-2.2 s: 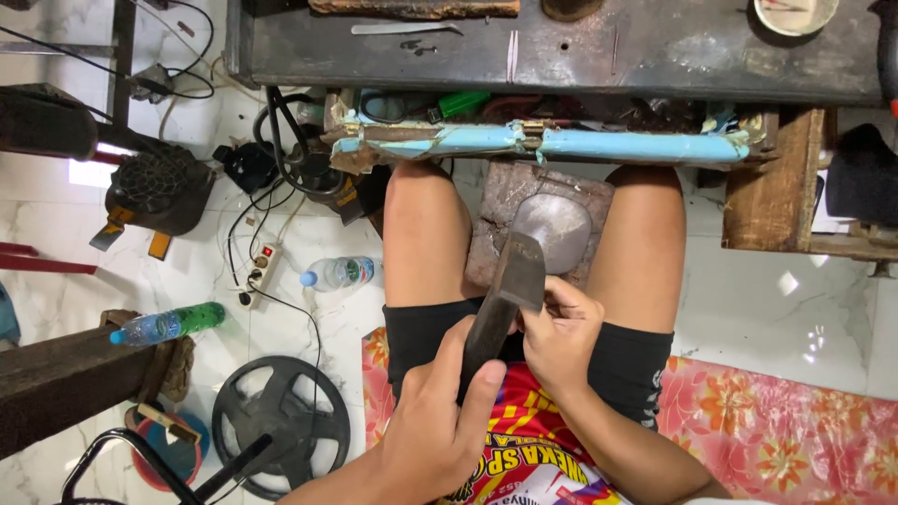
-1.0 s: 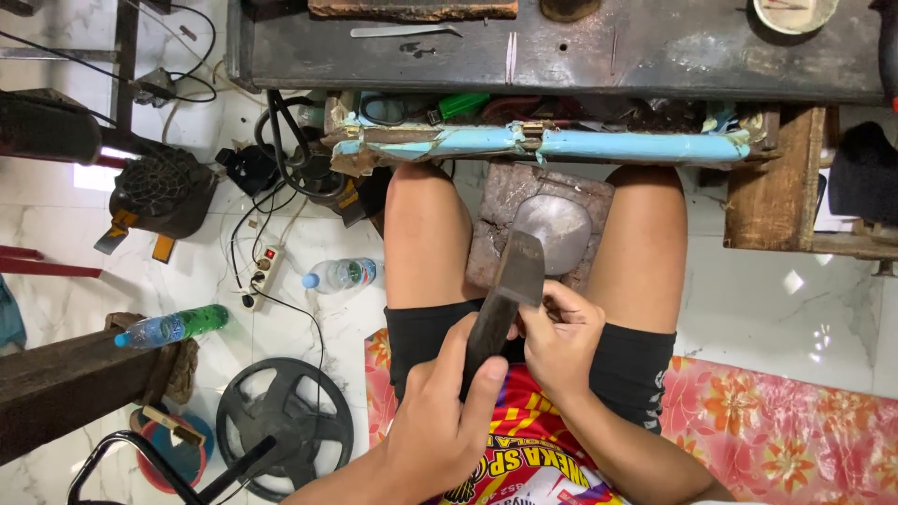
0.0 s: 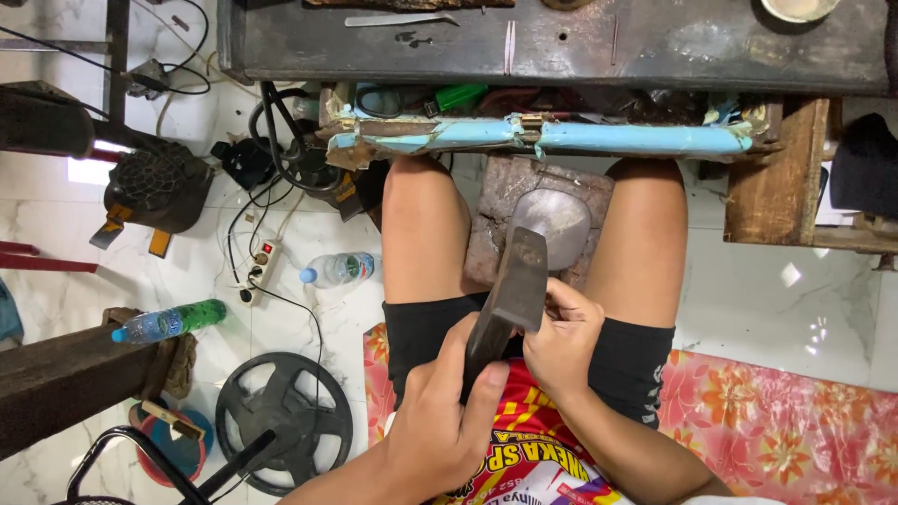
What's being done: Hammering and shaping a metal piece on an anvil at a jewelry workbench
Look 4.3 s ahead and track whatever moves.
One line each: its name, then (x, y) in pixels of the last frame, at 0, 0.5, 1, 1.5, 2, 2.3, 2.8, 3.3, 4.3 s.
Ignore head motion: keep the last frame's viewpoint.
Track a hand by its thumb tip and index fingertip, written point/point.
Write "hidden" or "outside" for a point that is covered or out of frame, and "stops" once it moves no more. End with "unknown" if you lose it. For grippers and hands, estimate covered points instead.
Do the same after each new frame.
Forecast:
dark steel hammer: (504, 309) (504, 302) (501, 297) (505, 296) (506, 304) (503, 294) (476, 306) (472, 299) (508, 293)
left hand: (494, 363)/(494, 313) (495, 359)/(500, 312) (494, 352)/(501, 312) (498, 352)/(502, 311) (497, 356)/(507, 317) (493, 348)/(501, 311) (466, 338)/(464, 317) (467, 335)/(465, 317) (498, 350)/(505, 314)
right hand: (527, 289)/(514, 309) (523, 294)/(510, 309) (522, 292)/(514, 319) (525, 296)/(517, 324) (524, 295)/(511, 317) (521, 292)/(513, 319) (525, 278)/(510, 293) (539, 280)/(514, 290) (523, 289)/(515, 307)

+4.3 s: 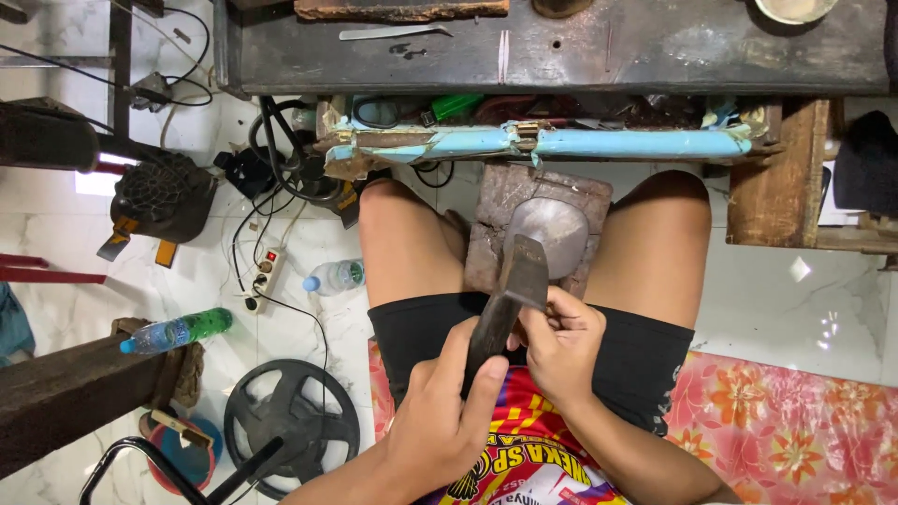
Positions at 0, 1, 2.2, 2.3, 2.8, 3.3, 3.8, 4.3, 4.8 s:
dark steel hammer: (505, 306) (505, 315) (457, 308) (462, 299) (469, 308) (471, 308) (470, 305) (463, 323) (501, 319)
left hand: (495, 364)/(503, 326) (495, 373)/(492, 328) (463, 353)/(466, 328) (462, 341)/(466, 322) (464, 337)/(466, 322) (466, 338)/(467, 319) (466, 338)/(467, 323) (455, 374)/(462, 335) (490, 372)/(486, 326)
right hand: (522, 298)/(513, 317) (528, 301)/(514, 315) (530, 283)/(517, 300) (532, 284)/(518, 299) (534, 287)/(521, 299) (535, 289)/(528, 299) (545, 293)/(571, 276) (534, 305)/(522, 302) (518, 313)/(511, 333)

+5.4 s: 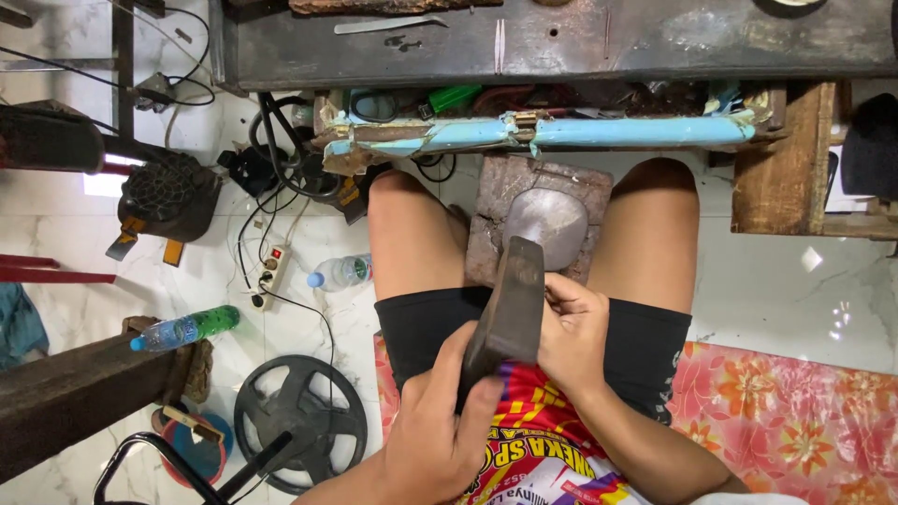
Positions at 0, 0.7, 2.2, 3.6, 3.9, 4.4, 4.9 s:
right hand: (528, 286)/(514, 297) (528, 287)/(513, 299) (524, 283)/(508, 299) (529, 292)/(521, 319) (527, 290)/(523, 320) (527, 287)/(512, 307) (521, 287)/(518, 321)

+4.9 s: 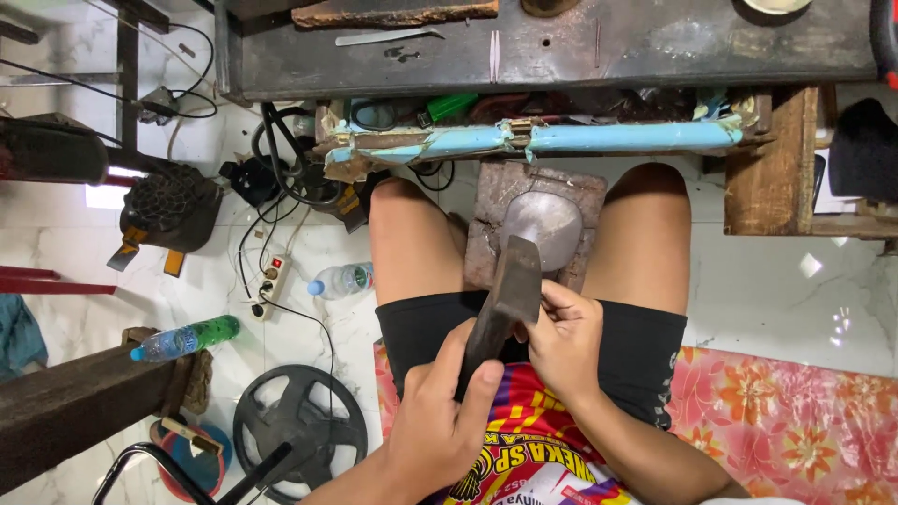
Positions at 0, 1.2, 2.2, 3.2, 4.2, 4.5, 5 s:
dark steel hammer: (501, 307) (455, 302) (471, 314) (460, 310) (465, 307) (455, 298) (460, 293)
thin copper-colored metal rod: hidden (522, 264) (533, 269) hidden (487, 300) (512, 292) (549, 256)
left hand: (491, 362)/(494, 322) (457, 345)/(463, 324) (467, 339)/(470, 323) (450, 361)/(460, 311) (456, 348)/(468, 312) (452, 336)/(459, 302) (456, 332)/(459, 297)
right hand: (519, 287)/(516, 321) (518, 284)/(501, 302) (550, 280)/(510, 288) (488, 306)/(483, 330) (489, 300)/(484, 321) (507, 318)/(506, 331) (544, 286)/(542, 291)

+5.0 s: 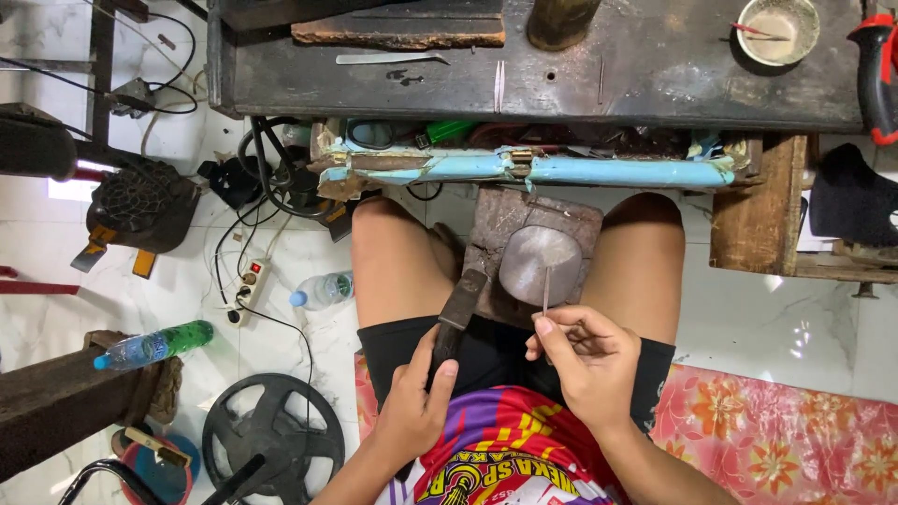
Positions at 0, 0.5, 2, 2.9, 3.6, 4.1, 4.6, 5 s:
thin copper-colored metal rod: (546, 290) (539, 292) (526, 304) (536, 296) (535, 290) (530, 295) stops
right hand: (541, 321)/(538, 325) (540, 317)/(528, 333) (520, 333)/(518, 344) (527, 323)/(539, 321) (527, 319)/(533, 321) (519, 323)/(535, 328) (515, 330)/(531, 321) (519, 331)/(531, 324)

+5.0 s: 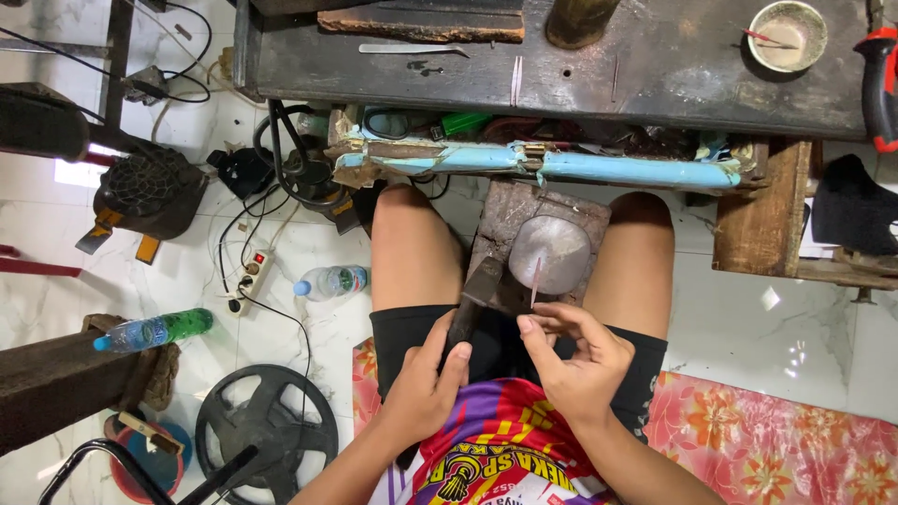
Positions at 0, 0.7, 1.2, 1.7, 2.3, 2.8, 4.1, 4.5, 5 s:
dark steel hammer: (471, 303) (475, 322) (478, 321) (460, 318) (464, 308) stops
thin copper-colored metal rod: (535, 283) hidden hidden (499, 317) (553, 279) (552, 277) (553, 283) (545, 282) (546, 280)
left hand: (465, 345)/(471, 314) (462, 372)/(476, 338) (466, 370)/(482, 337) (454, 359)/(464, 325) (454, 344)/(457, 310) (457, 342)/(461, 309) stops
right hand: (527, 317)/(538, 311) (496, 315)/(487, 332) (498, 314)/(489, 334) (501, 339)/(497, 346) (553, 310)/(553, 311) (545, 311)/(569, 303) (542, 314)/(560, 310) (544, 317)/(555, 310) (547, 305)/(582, 277)

